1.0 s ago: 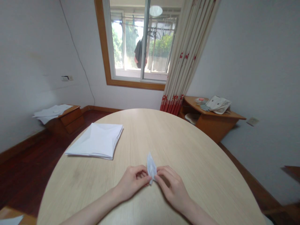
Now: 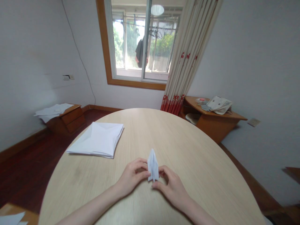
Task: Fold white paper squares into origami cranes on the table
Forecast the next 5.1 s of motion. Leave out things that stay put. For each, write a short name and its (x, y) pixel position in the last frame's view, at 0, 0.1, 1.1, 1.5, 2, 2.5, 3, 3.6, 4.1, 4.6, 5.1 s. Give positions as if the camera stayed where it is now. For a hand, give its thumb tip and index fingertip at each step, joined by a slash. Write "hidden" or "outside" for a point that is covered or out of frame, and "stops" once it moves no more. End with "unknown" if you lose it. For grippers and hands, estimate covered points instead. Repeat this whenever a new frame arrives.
white origami crane: (153, 167) (153, 167) (152, 175) (152, 174) (153, 175) (153, 175) (152, 174) (152, 177) (152, 174) (151, 162) (154, 161)
left hand: (152, 172)/(153, 175) (152, 172)/(152, 174) (152, 171)/(152, 168) (147, 170)/(150, 172) (152, 175)/(153, 175) (150, 171)/(154, 175) (151, 171)/(148, 175) (145, 175)/(139, 175) (148, 164)/(141, 171) (142, 156)/(139, 164) (141, 155)/(136, 166)
right hand: (152, 182)/(154, 176) (153, 182)/(154, 176) (156, 175)/(156, 181) (155, 178)/(152, 174) (155, 180)/(152, 177) (156, 174)/(152, 177) (157, 172)/(155, 177) (161, 177)/(160, 176) (161, 167)/(158, 171) (165, 161)/(164, 165) (169, 158)/(170, 165)

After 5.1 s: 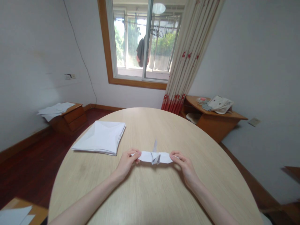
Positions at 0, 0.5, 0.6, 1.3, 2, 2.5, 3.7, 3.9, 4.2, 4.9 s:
white origami crane: (155, 157) (154, 159) (153, 159) (157, 161) (157, 171) (157, 174) (156, 174) (155, 173) (154, 171) (154, 176)
left hand: (143, 152)/(138, 162) (144, 154)/(142, 164) (144, 154)/(143, 164) (152, 164)/(152, 174) (147, 166)/(150, 162) (148, 170)/(153, 158) (149, 174)/(151, 173) (148, 175)/(151, 170) (152, 168)/(151, 169) (151, 168)/(150, 173)
right hand: (170, 155)/(171, 162) (168, 156)/(168, 158) (169, 155)/(169, 153) (163, 163)/(163, 164) (165, 165)/(162, 169) (163, 166)/(162, 171) (162, 167)/(162, 171) (163, 167)/(162, 171) (162, 167)/(161, 171) (166, 170)/(162, 170)

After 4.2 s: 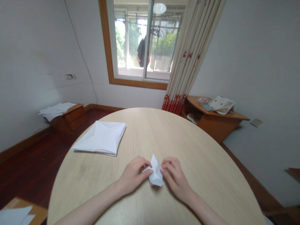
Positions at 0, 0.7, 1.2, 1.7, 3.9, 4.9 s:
white origami crane: (155, 173) (154, 178) (158, 180) (169, 165) (206, 152) (206, 151)
left hand: (152, 169)/(151, 170) (151, 169)/(151, 175) (154, 174)/(156, 170) (161, 180)/(158, 163) (190, 143)/(188, 142) (120, 124)/(119, 121)
right hand: (163, 168)/(162, 172) (167, 171)/(163, 171) (164, 164)/(164, 159) (180, 153)/(180, 149) (224, 150)/(223, 144) (153, 133)/(150, 128)

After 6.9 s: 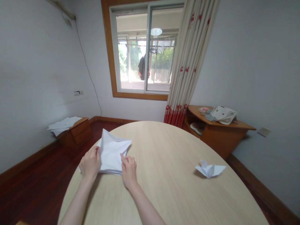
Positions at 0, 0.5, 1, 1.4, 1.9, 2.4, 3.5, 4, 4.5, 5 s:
white paper square: (112, 152) (122, 151) (146, 168) (154, 179) (155, 182) (155, 184) (155, 191) (156, 198) stops
left hand: (98, 149)/(98, 148) (107, 150)/(107, 149) (130, 162)/(128, 159) (138, 177)/(141, 164) (139, 182)/(143, 167) (137, 181)/(141, 169) (134, 164)/(136, 158) (132, 165)/(144, 174) (147, 181)/(149, 184) (150, 193)/(153, 186)
right hand: (124, 164)/(119, 154) (138, 160)/(133, 153) (160, 171)/(158, 160) (170, 175)/(175, 157) (173, 180)/(179, 158) (174, 179)/(181, 157) (186, 171)/(182, 160) (186, 179)/(175, 176) (173, 184)/(168, 187) (165, 193)/(158, 188)

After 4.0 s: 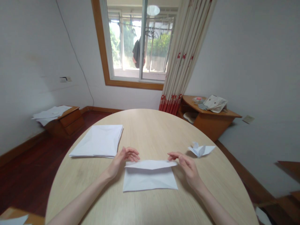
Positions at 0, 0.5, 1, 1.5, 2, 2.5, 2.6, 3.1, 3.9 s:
left hand: (126, 146)/(138, 155) (142, 161)/(143, 164) (144, 172)/(147, 167) (146, 175)/(149, 164) (148, 177)/(148, 162) (150, 178)/(147, 161) (149, 178)/(147, 161) (149, 178)/(141, 159) (149, 178)/(140, 158)
right hand: (180, 156)/(168, 156) (167, 162)/(161, 165) (159, 171)/(152, 167) (157, 174)/(148, 164) (151, 175)/(147, 161) (151, 176)/(148, 161) (151, 176)/(149, 161) (150, 177)/(153, 159) (153, 177)/(158, 157)

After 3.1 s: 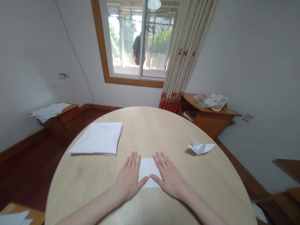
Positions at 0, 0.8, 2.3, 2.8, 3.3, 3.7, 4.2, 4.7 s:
left hand: (148, 176)/(141, 157) (148, 176)/(139, 155) (141, 173)/(141, 172) (135, 164)/(144, 159) (133, 159)/(139, 148) (133, 157)/(141, 149) (137, 160)/(146, 153) (140, 167)/(148, 159)
right hand: (149, 174)/(153, 156) (153, 174)/(158, 155) (155, 184)/(154, 157) (169, 169)/(159, 160) (173, 164)/(165, 158) (172, 159)/(168, 150) (170, 158)/(165, 148) (160, 166)/(155, 164)

